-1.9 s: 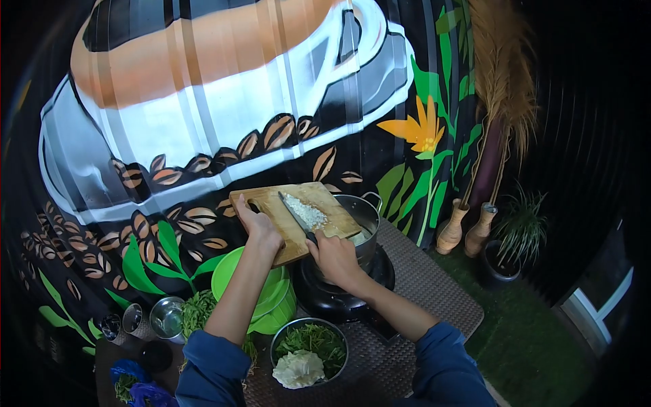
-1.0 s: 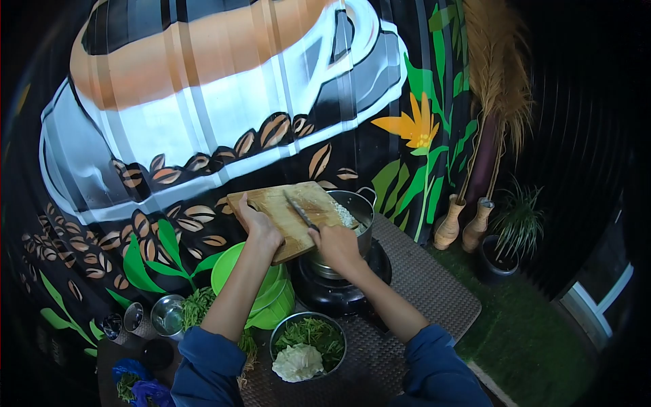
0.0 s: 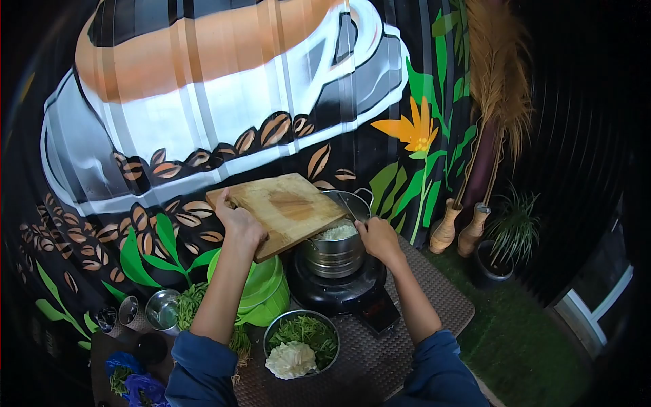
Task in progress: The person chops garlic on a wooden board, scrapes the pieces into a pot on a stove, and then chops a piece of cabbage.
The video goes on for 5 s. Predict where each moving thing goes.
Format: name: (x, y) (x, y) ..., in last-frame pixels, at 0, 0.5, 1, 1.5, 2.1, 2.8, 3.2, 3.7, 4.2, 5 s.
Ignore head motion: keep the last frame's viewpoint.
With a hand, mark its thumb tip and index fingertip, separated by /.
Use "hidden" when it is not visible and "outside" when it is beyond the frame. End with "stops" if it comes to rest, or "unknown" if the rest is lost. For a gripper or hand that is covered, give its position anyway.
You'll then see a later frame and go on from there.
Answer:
wooden cutting board: (283, 213) (277, 209) (275, 203) (274, 207) (277, 209) (282, 200) (286, 198) (284, 237) (306, 380) outside
black-handled kitchen knife: (351, 213) (346, 215) (365, 223) (339, 224) (346, 209) (306, 225) (316, 225) (396, 240) (393, 383) outside
right hand: (357, 215)/(369, 228) (362, 216)/(350, 231) (379, 231)/(375, 246) (341, 228)/(351, 235) (350, 221)/(360, 229) (315, 246)/(325, 241) (329, 241)/(340, 237) (389, 254)/(382, 256) (368, 397)/(381, 397) outside

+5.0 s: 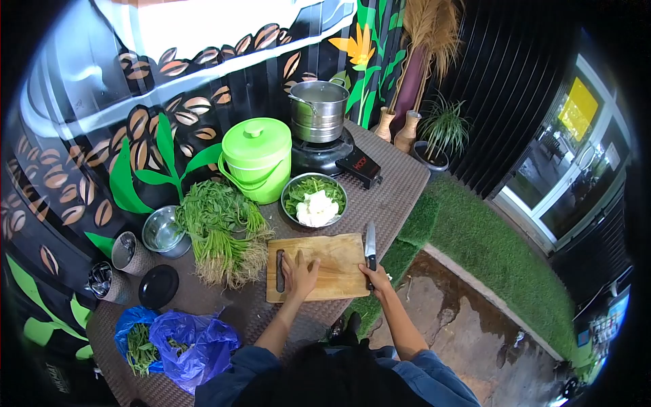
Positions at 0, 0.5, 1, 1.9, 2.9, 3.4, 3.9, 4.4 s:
black-handled kitchen knife: (370, 254) (366, 248) (369, 250) (349, 277) (339, 248) (342, 247) stops
piece of white cabbage: hidden (322, 202) (328, 229) (322, 271) (322, 271) (324, 273) stops
left hand: (318, 260)/(298, 248) (328, 206)/(319, 190) (334, 231)/(326, 222) (327, 280)/(326, 272) (324, 277)/(318, 261) (323, 274)/(322, 263) (327, 271)/(327, 263) (322, 269)/(322, 260)
right hand: (359, 263)/(362, 263) (357, 264)/(369, 259) (360, 266)/(364, 266) (348, 291)/(349, 292) (331, 267)/(340, 264) (335, 267)/(345, 263) (338, 274)/(341, 267) (340, 270)/(339, 268)

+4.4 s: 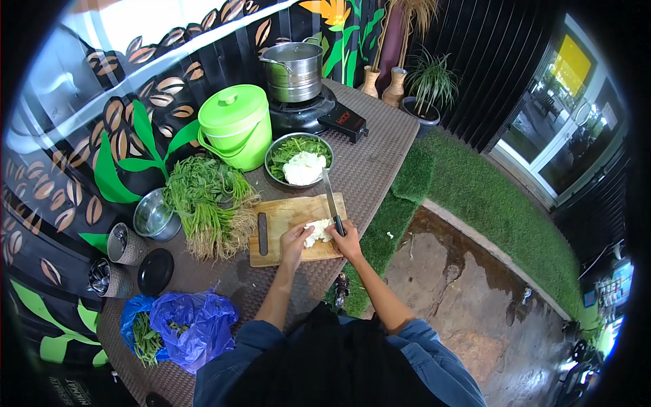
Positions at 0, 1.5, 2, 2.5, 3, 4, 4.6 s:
black-handled kitchen knife: (333, 203) (336, 211) (334, 203) (348, 200) (335, 208) (319, 234) (318, 227)
piece of white cabbage: (317, 232) (318, 223) (317, 222) (325, 223) (322, 228) (319, 219) (326, 221)
left hand: (312, 227)/(311, 218) (320, 224)/(315, 216) (316, 218)/(310, 223) (319, 217)/(312, 220) (314, 222)/(310, 220) (310, 216)/(307, 216) (279, 214)/(277, 211)
right hand: (330, 226)/(330, 225) (325, 222)/(333, 220) (325, 222)/(333, 221) (328, 223)/(340, 224) (336, 226)/(339, 225) (323, 251)/(332, 251) (329, 247)/(335, 248)

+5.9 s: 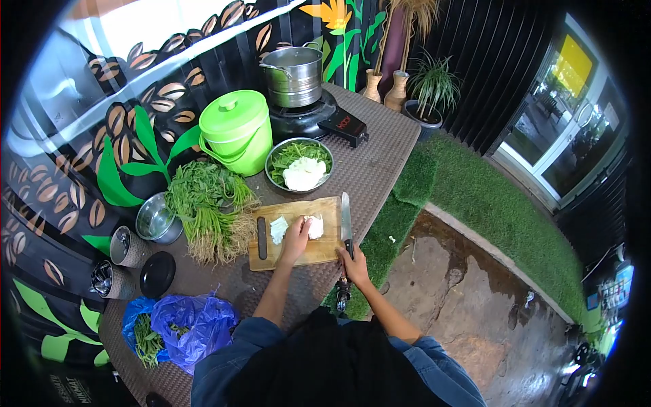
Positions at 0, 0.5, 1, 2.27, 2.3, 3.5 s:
black-handled kitchen knife: (347, 226) (327, 233) (327, 236) (325, 231) (324, 230) (320, 227)
left hand: (309, 218)/(306, 223) (317, 235)/(314, 225) (311, 233)/(312, 226) (315, 235)/(317, 230) stops
right hand: (341, 245)/(343, 247) (332, 251)/(338, 252) (332, 253)/(338, 254) (330, 249)/(339, 247) (330, 250)/(339, 248) (323, 248)/(333, 246)

